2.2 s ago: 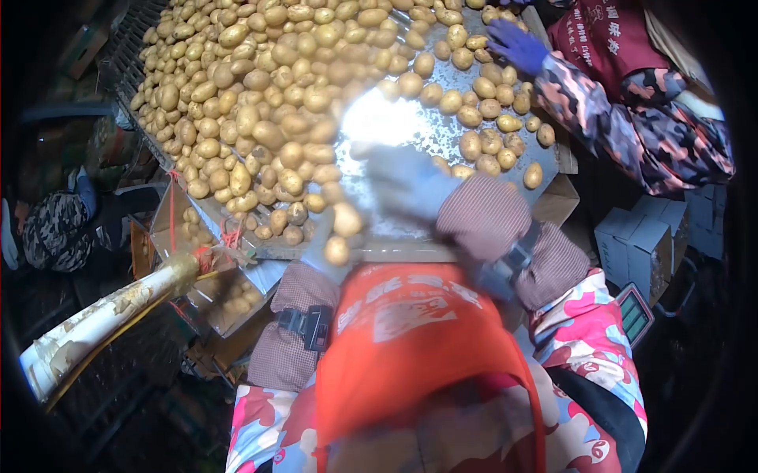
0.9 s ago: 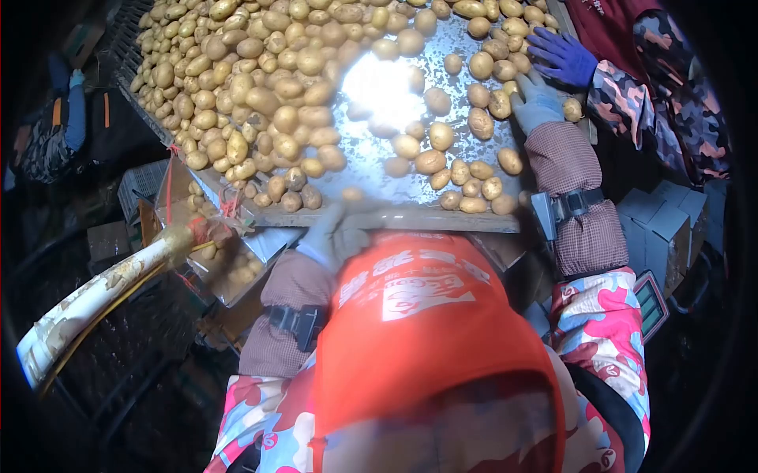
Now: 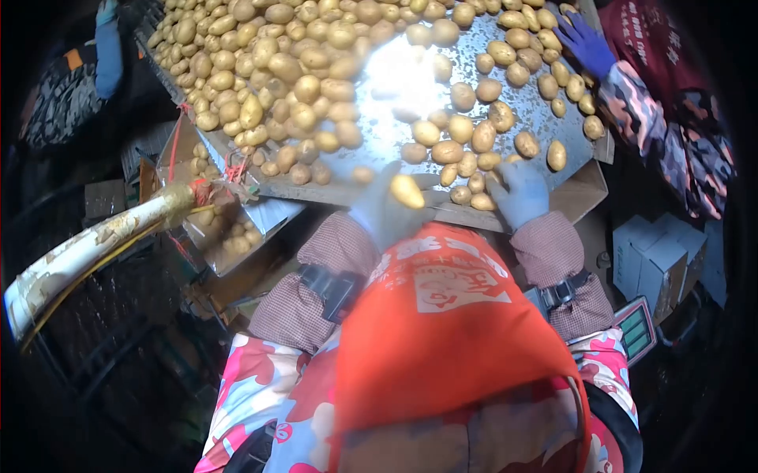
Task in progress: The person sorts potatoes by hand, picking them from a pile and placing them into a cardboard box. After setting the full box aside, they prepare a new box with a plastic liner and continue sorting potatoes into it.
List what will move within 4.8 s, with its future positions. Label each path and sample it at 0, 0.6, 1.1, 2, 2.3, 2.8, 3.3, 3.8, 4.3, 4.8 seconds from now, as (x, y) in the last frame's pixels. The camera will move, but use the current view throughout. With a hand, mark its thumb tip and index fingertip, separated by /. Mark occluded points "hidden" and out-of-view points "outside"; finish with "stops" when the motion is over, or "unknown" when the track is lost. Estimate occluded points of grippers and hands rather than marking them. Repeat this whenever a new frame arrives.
oblong yellow potato: (407, 190) (323, 230) (218, 306) hidden hidden hidden hidden hidden hidden hidden
round tan potato: hidden hidden hidden hidden hidden hidden (506, 61) (408, 151) (204, 244) hidden
round tan potato: hidden hidden hidden hidden hidden hidden hidden hidden (483, 54) (324, 193)
left hand: (403, 161)/(440, 177) (312, 213)/(331, 199) (215, 313)/(209, 277) (380, 172)/(375, 157) (387, 177)/(382, 167) (388, 176)/(383, 163) (428, 175)/(436, 159) (434, 168)/(433, 138) (204, 228)/(215, 222) (328, 164)/(351, 162)
right hand: (497, 180)/(500, 168) (412, 179)/(406, 145) (412, 178)/(392, 151) (431, 171)/(426, 142) (521, 187)/(529, 169) (434, 137)/(440, 107) (502, 59)/(517, 45) (466, 81)/(478, 67) (473, 60)/(484, 42) (405, 17)/outside

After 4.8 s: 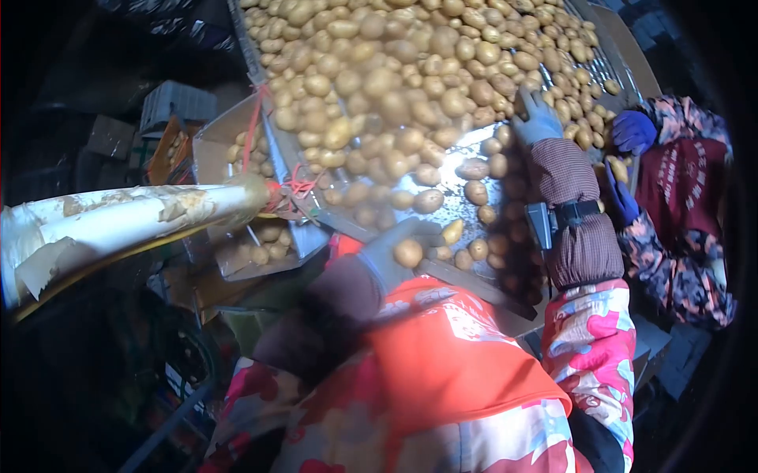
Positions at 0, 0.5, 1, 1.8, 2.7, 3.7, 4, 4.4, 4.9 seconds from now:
round tan potato: (407, 253) (368, 245) (186, 234) hidden hidden hidden hidden hidden hidden
round tan potato: hidden hidden hidden hidden (541, 145) (442, 227) (356, 229) hidden hidden
left hand: (427, 230)/(439, 234) (367, 210)/(382, 209) (182, 210)/(183, 208) (211, 256)/(227, 251) (452, 193)/(456, 204) (459, 211)/(468, 190) (343, 216)/(370, 215) (256, 230)/(277, 222) (419, 187)/(436, 199)
right hand: (513, 115)/(520, 83) (402, 237)/(388, 209) (421, 252)/(413, 231) (476, 249)/(479, 227) (531, 153)/(544, 135) (520, 157)/(526, 139) (558, 239)/(567, 224) (501, 190)/(521, 168) (545, 277)/(559, 260)

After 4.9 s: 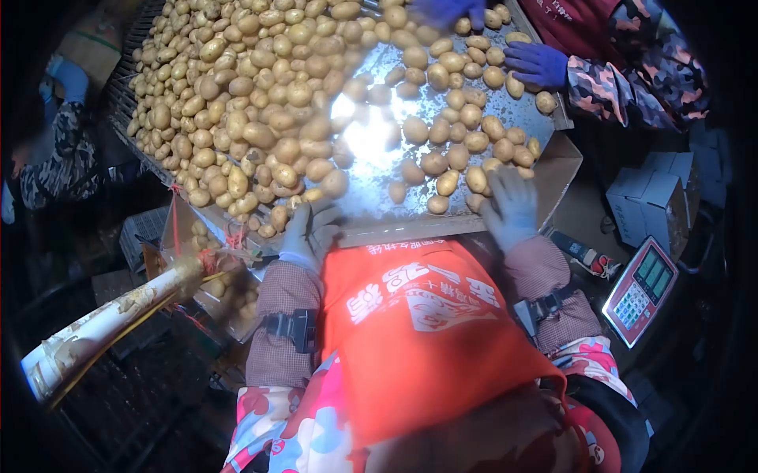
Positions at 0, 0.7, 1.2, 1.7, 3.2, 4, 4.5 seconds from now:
handful of small potatoes: hidden hidden hidden (354, 203) (316, 220) (338, 217) (332, 221)
left hand: (300, 204)/(325, 202) (305, 200)/(330, 199) (304, 199)/(330, 200) (367, 203)/(381, 188) (323, 198)/(328, 203) (350, 204)/(357, 194) (348, 211)/(354, 180)
right hand: (487, 202)/(491, 176) (461, 98)/(464, 87) (431, 89)/(449, 74) (359, 131)/(360, 119) (343, 75)/(334, 60) (471, 57)/(462, 44) (454, 62)/(458, 54)

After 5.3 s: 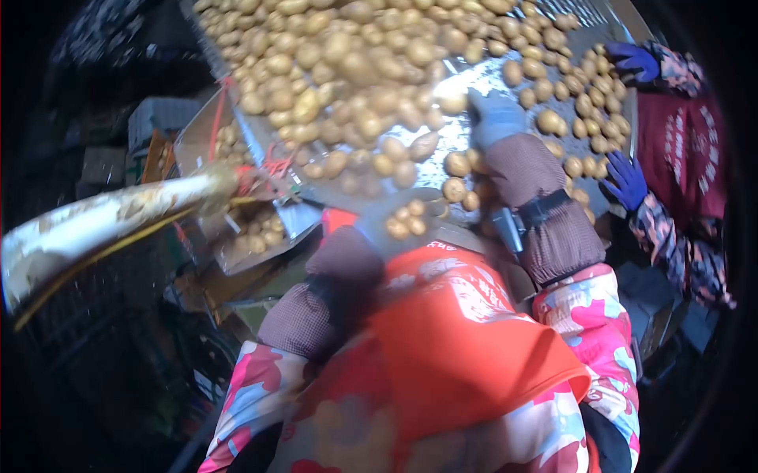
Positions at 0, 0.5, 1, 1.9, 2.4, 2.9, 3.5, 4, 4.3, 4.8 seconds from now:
handful of small potatoes: (406, 220) (293, 283) hidden hidden hidden hidden hidden hidden hidden hidden
small brown potato: hidden hidden hidden (527, 236) (527, 236) (527, 236) (531, 234) (437, 230) (394, 228) hidden
left hand: (411, 199)/(430, 199) (273, 271)/(285, 260) (273, 302)/(275, 289) (329, 228)/(352, 236) (389, 182)/(403, 193) (383, 181)/(402, 192) (384, 182)/(402, 193) (441, 223)/(456, 210) (404, 219)/(414, 208) (162, 213)/(169, 206)
right hand: (480, 118)/(473, 102) (486, 173)/(484, 153) (348, 256)/(324, 235) (556, 239)/(567, 223) (554, 170)/(572, 152) (550, 265)/(563, 245) (527, 243)/(538, 225) (481, 213)/(487, 183) (473, 155)/(489, 124) (454, 205)/(450, 182)

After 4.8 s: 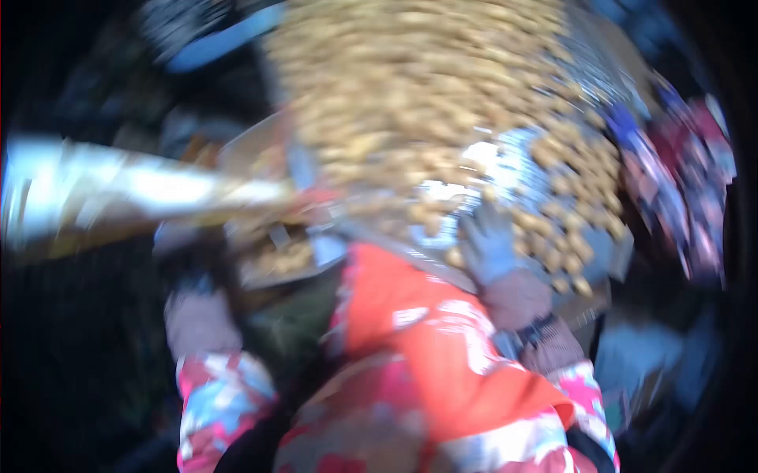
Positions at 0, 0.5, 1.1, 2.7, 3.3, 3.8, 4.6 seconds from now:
left hand: (207, 199)/(216, 196) (373, 243)/(391, 257) (417, 213)/(429, 227) (279, 236)/(291, 232) (428, 206)/(444, 209) (326, 249)/(325, 241) (376, 106)/(371, 97)
right hand: (470, 240)/(470, 219) (612, 231)/(620, 217) (523, 257)/(524, 243) (483, 149)/(466, 115) (465, 213)/(461, 193) (486, 255)/(481, 230) (491, 261)/(487, 240)

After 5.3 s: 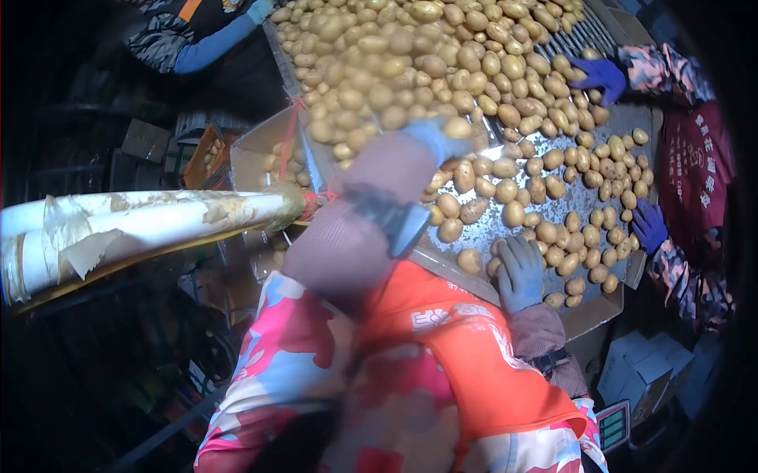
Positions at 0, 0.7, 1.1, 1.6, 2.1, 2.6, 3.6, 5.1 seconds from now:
handful of large potatoes: (457, 128) (324, 283) (202, 239) hidden hidden hidden hidden hidden
yellow potato: hidden hidden hidden hidden hidden hidden (493, 257) (393, 233)
left hand: (467, 158)/(450, 129) (315, 273)/(326, 262) (190, 233)/(199, 229) (419, 239)/(432, 255) (424, 212)/(439, 232) (429, 214)/(443, 231) (468, 248)/(482, 246) (408, 208)/(424, 201)
right hand: (506, 268)/(504, 245) (497, 269)/(497, 247) (485, 274)/(483, 253) (542, 291)/(554, 273) (594, 251)/(607, 237) (560, 242)/(567, 220) (504, 261)/(507, 235) (516, 91)/(518, 92)

